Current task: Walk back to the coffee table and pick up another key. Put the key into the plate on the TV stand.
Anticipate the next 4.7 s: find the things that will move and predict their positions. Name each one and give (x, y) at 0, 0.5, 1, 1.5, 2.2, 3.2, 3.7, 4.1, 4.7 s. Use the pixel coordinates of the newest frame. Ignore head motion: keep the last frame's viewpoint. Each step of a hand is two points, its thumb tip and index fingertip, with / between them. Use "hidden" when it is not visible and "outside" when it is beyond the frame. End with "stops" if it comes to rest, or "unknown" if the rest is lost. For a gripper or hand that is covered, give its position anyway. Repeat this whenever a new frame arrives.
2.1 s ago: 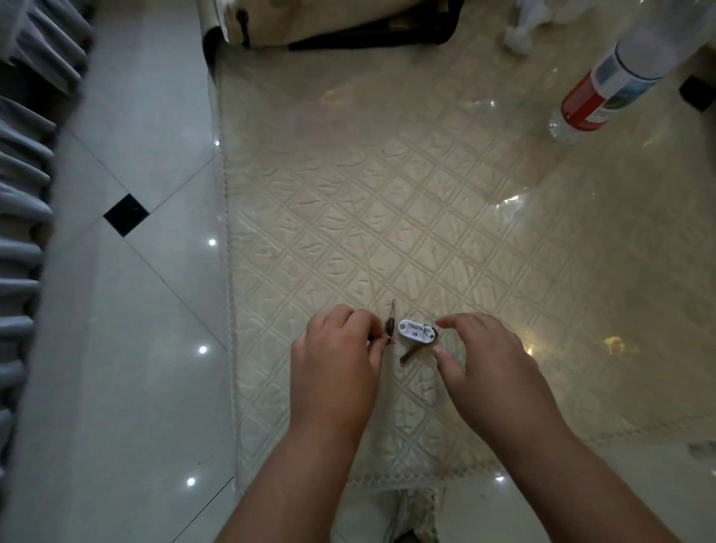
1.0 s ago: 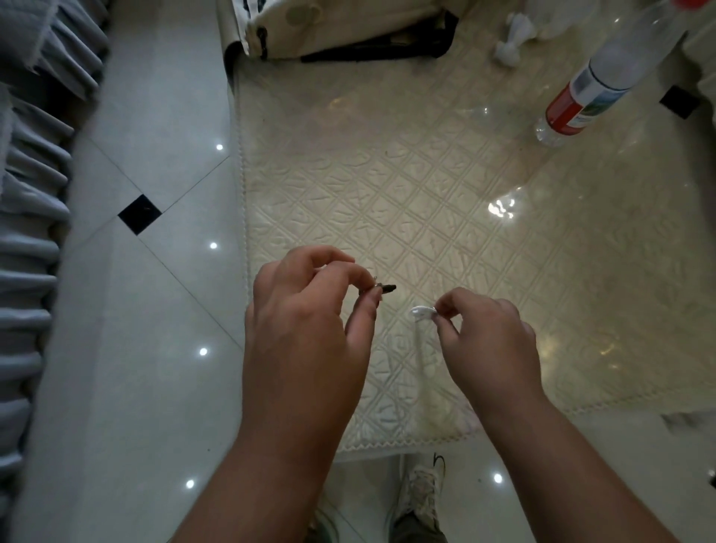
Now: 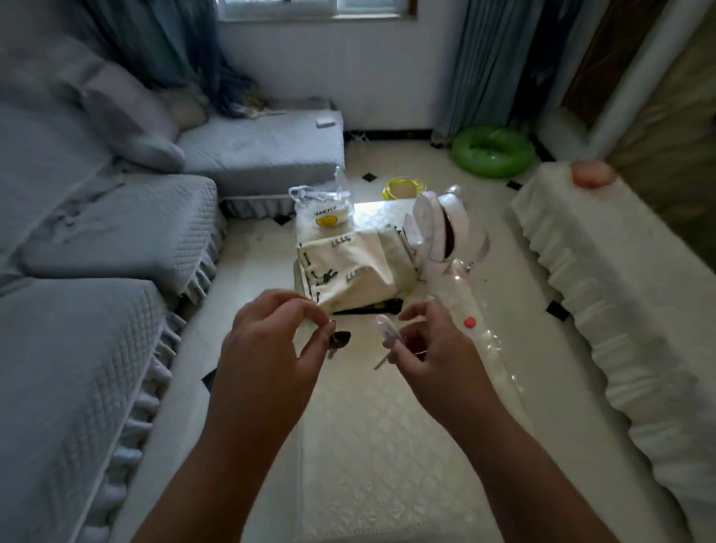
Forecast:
key with black head: (338, 340) (348, 274) (296, 294) (195, 407) hidden hidden hidden outside outside
silver key with white tag: (387, 336) (413, 232) (377, 237) (308, 440) hidden hidden hidden hidden outside
left hand: (332, 329)/(328, 322) (332, 241)/(324, 226) (286, 256)/(280, 242) (192, 371)/(175, 362) unknown
right hand: (385, 336)/(399, 328) (406, 226)/(423, 237) (381, 232)/(399, 236) (318, 402)/(336, 395) unknown

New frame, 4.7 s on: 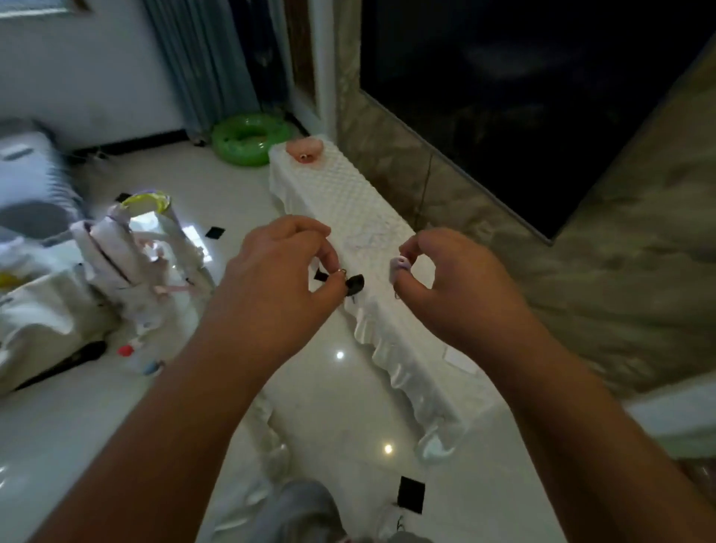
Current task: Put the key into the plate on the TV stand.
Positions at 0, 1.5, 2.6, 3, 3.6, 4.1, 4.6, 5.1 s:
key with black head: (354, 286) (222, 102) (206, 49) (164, 41) (138, 34) (151, 8) outside outside
silver key with white tag: (398, 270) (240, 83) (228, 40) (186, 34) (163, 29) (169, 4) outside outside
left hand: (349, 275)/(341, 270) (217, 97)/(212, 93) (203, 51)/(198, 47) (159, 40)/(155, 38) (135, 32)/(131, 28) (144, 7)/(141, 4) outside outside
right hand: (390, 261)/(396, 263) (234, 72)/(239, 77) (224, 34)/(229, 39) (184, 27)/(188, 31) (157, 19)/(162, 24) outside/(168, 1) outside outside

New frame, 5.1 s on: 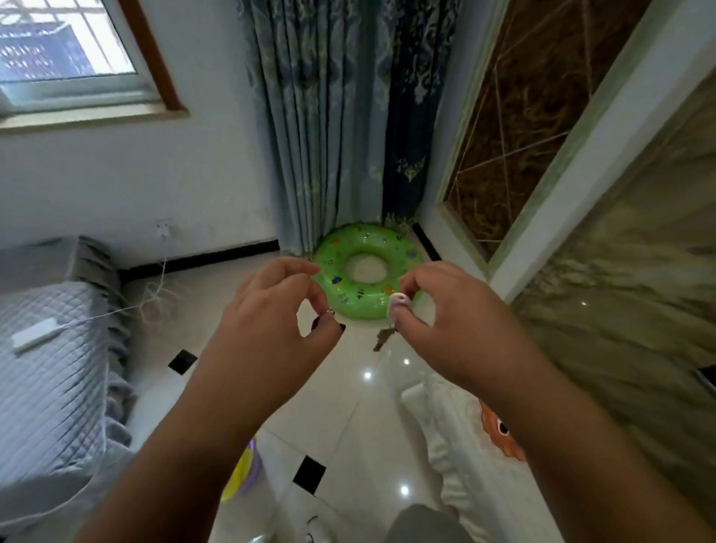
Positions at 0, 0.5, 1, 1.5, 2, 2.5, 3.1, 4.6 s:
key with black head: (339, 328) (404, 213) (491, 165) (558, 171) (635, 263) (653, 344) (591, 366) (524, 390)
silver key with white tag: (394, 313) (440, 201) (538, 166) (611, 195) (682, 305) (673, 375) (607, 404) (525, 424)
left hand: (335, 320)/(326, 319) (402, 200)/(393, 202) (488, 159)/(484, 156) (563, 178)/(563, 172) (634, 263)/(634, 256) (650, 344)/(649, 336) (589, 366)/(591, 359) (528, 395)/(527, 391)
right hand: (394, 297)/(403, 299) (442, 187)/(446, 194) (541, 155)/(542, 163) (617, 186)/(622, 195) (689, 296)/(692, 306) (681, 370)/(678, 378) (613, 401)/(613, 408) (523, 420)/(529, 423)

